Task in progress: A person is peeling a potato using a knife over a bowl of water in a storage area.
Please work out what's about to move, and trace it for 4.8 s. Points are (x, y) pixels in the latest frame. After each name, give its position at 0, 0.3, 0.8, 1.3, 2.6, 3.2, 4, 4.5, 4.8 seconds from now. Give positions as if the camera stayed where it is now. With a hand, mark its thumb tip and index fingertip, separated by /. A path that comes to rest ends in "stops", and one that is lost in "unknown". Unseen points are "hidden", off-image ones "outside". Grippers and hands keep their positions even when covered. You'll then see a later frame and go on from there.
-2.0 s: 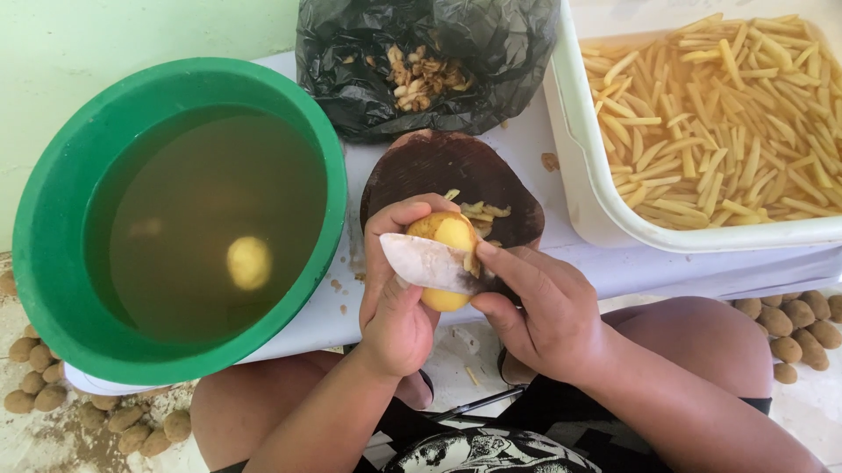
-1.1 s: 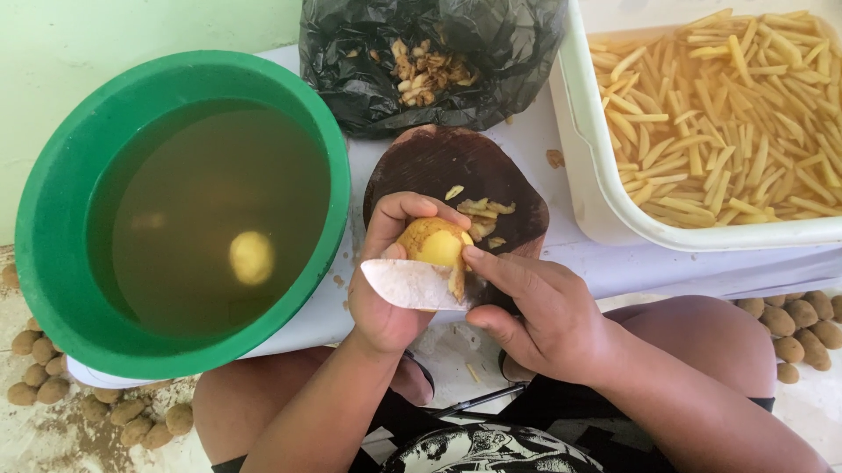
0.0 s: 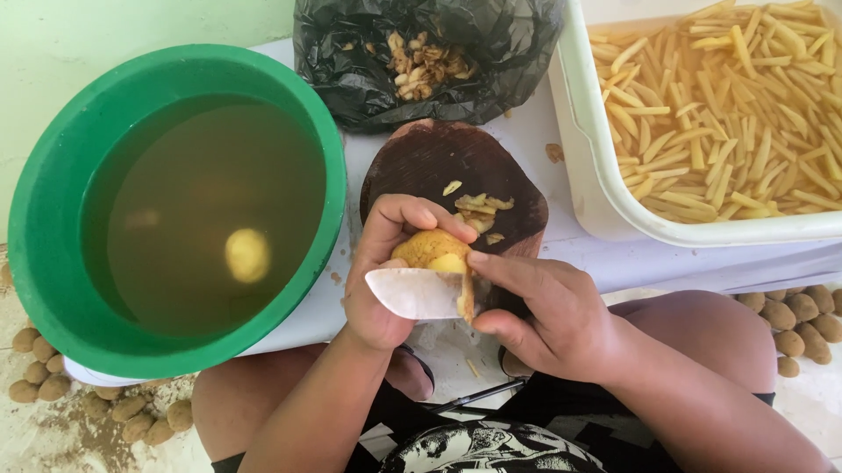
partly peeled potato: (432, 263) (430, 261) (419, 273) (421, 288) (387, 211) (378, 221) (402, 227) (413, 232) (411, 231)
kitchen knife with black handle: (451, 294) (445, 289) (444, 301) (448, 283) (488, 185) (463, 245) (443, 290) stops
left hand: (405, 251)/(426, 231) (408, 248)/(432, 233) (399, 272)/(417, 237) (406, 295)/(413, 211) (353, 184)/(381, 159) (346, 199)/(365, 179) (347, 195)/(382, 185) (362, 193)/(401, 191) (364, 200)/(399, 192)
right hand: (485, 328)/(481, 258) (482, 319)/(476, 267) (486, 335)/(468, 270) (488, 320)/(472, 270) (506, 230)/(514, 193) (493, 279)/(502, 245) (473, 309)/(457, 261) stops

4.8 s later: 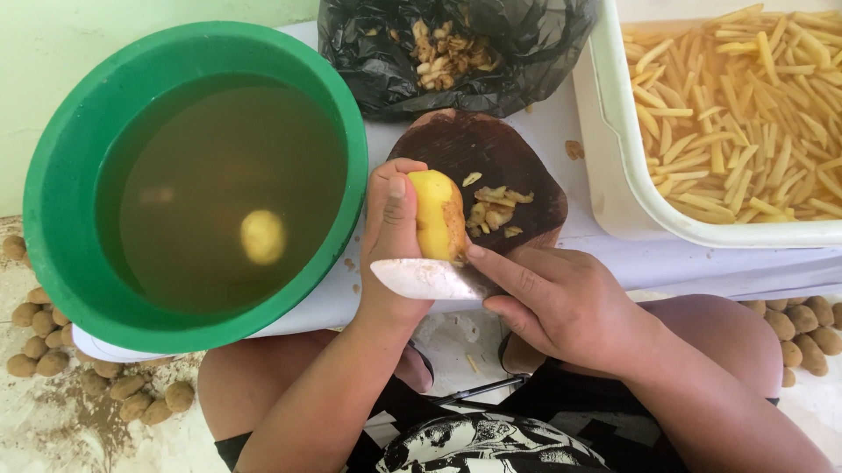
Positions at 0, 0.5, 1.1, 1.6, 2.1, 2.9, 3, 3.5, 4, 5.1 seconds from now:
partly peeled potato: (437, 217) (425, 213) (435, 218) (437, 216) (432, 216) (438, 222) (438, 221) (436, 225) (439, 235) (436, 246)
kitchen knife with black handle: (460, 281) (452, 272) (459, 278) (457, 276) (458, 275) (459, 268) (457, 273) (460, 263) (461, 269) (449, 265)
left hand: (395, 183)/(426, 178) (370, 184)/(404, 169) (381, 188)/(407, 175) (382, 184)/(408, 177) (385, 194)/(407, 176) (405, 203)/(423, 182) (398, 199)/(419, 181) (397, 207)/(418, 180) (393, 229)/(416, 194) (382, 218)/(419, 202)
right hand: (492, 301)/(476, 250) (477, 291)/(457, 240) (486, 296)/(462, 242) (490, 293)/(465, 244) (485, 297)/(464, 242) (487, 293)/(474, 235) (488, 293)/(468, 232) (484, 292)/(475, 232) (485, 297)/(478, 228) (477, 298)/(469, 242)

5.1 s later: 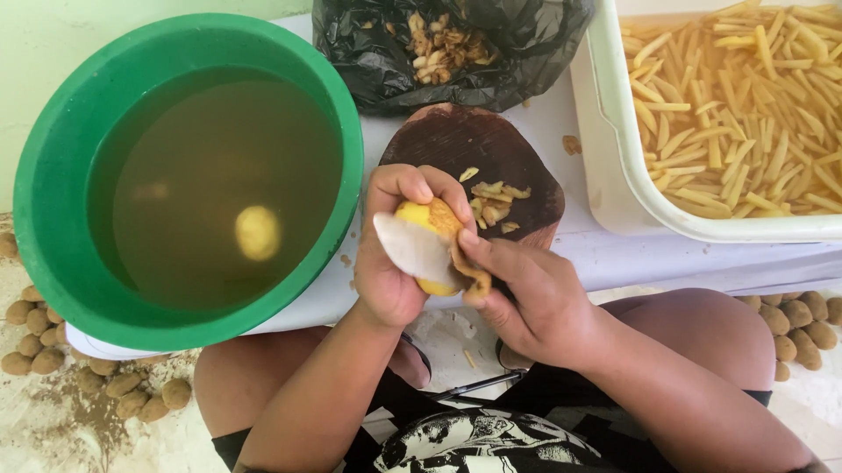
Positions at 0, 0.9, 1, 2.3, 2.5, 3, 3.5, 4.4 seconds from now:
partly peeled potato: (432, 244) (379, 207) (380, 189) (408, 204) (414, 208) (404, 214) (420, 233) (444, 235)
kitchen knife with black handle: (445, 263) (492, 154) (495, 141) (465, 240) (460, 237) (448, 258) (449, 248) (511, 169)
left hand: (377, 216)/(414, 200) (338, 184)/(352, 151) (332, 168)/(343, 139) (356, 177)/(393, 155) (363, 182)/(400, 159) (367, 205)/(387, 178) (395, 202)/(416, 189) (465, 250)/(457, 149)
right hand: (473, 296)/(466, 239) (517, 204)/(487, 173) (519, 200)/(506, 152) (494, 264)/(490, 232) (489, 263)/(485, 230) (478, 283)/(475, 250) (479, 277)/(478, 240) (540, 214)/(531, 159)

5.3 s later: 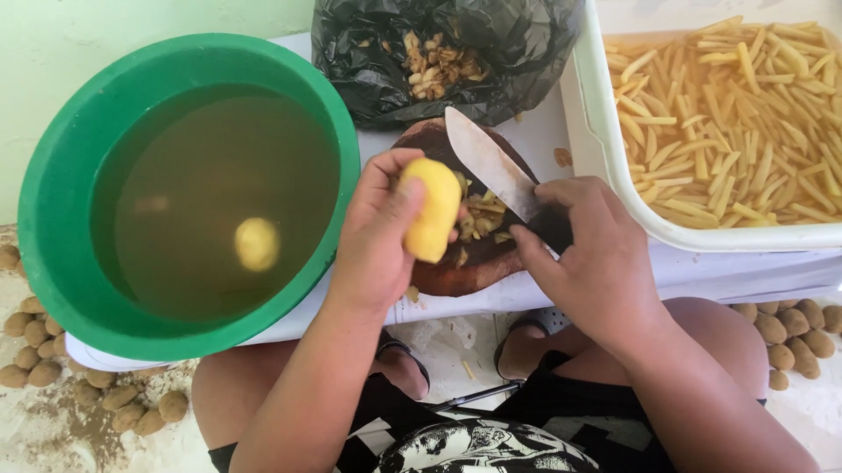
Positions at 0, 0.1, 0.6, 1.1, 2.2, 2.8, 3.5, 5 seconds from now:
partly peeled potato: (429, 209) (412, 199) (396, 200) (456, 214) (452, 228) (444, 229) (473, 263) (427, 204)
kitchen knife with black handle: (510, 183) (516, 183) (464, 257) (555, 184) (493, 257) (494, 273) (516, 244) (499, 184)
left hand: (417, 183)/(418, 162) (380, 164)/(406, 152) (349, 174)/(398, 167) (468, 252)/(411, 214) (492, 282)/(469, 177) (481, 295)/(461, 178) (493, 310)/(497, 214) (445, 236)/(420, 165)
right hand: (523, 230)/(545, 192) (528, 226)/(549, 191) (484, 291)/(492, 252) (530, 260)/(546, 188) (513, 282)/(525, 230) (515, 308)/(521, 253) (498, 299)/(538, 248) (504, 211)/(535, 210)

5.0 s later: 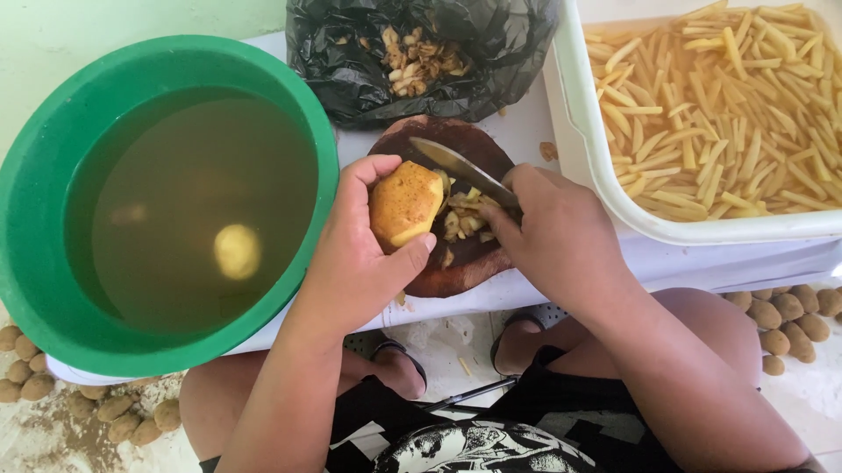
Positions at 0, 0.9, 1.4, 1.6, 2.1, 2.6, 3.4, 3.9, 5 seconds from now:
partly peeled potato: (407, 205) (402, 198) (380, 202) (400, 208) (402, 215) (412, 232) (413, 229) (399, 259) (423, 232)
kitchen knife with black handle: (483, 181) (484, 168) (457, 208) (447, 235) (433, 257) (432, 278) (440, 270) (420, 294) (424, 263)
left hand: (426, 238)/(398, 165) (425, 230)/(370, 127) (366, 213)/(388, 151) (346, 204)/(404, 167) (353, 208)/(409, 184) (367, 232)/(430, 205) (383, 224)/(427, 203) (388, 271)/(403, 225) (394, 219)/(413, 192)
right hand: (489, 208)/(520, 206) (503, 212)/(493, 186) (492, 246)/(482, 205) (479, 263)/(476, 219) (462, 278)/(454, 231) (462, 299)/(442, 250) (465, 295)/(444, 238) (447, 323)/(438, 265) (450, 285)/(440, 239)

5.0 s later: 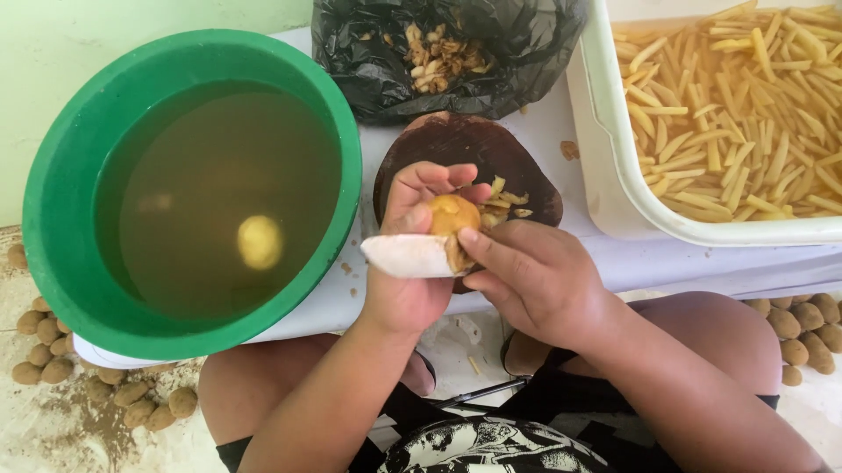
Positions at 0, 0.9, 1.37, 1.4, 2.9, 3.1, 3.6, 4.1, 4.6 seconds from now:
partly peeled potato: (449, 225) (402, 226) (394, 212) (393, 212) (388, 214) (389, 217) (398, 218) (414, 189) (404, 188)
kitchen knife with black handle: (447, 256) (492, 179) (465, 240) (464, 238) (485, 259) (483, 258) (496, 249) (514, 232) (510, 248)
left hand: (422, 211)/(439, 185) (379, 215)/(364, 184) (364, 185)/(366, 162) (364, 184)/(364, 161) (360, 172)/(397, 157) (365, 173)/(403, 162) (369, 173)/(413, 161) (424, 211)/(402, 145) (437, 250)/(393, 151)
right hand: (472, 279)/(464, 233) (511, 222)/(514, 159) (503, 275)/(493, 227) (500, 276)/(490, 227) (507, 279)/(511, 232) (506, 279)/(509, 232) (525, 273)/(527, 219) (539, 260)/(547, 208) (536, 271)/(544, 215)

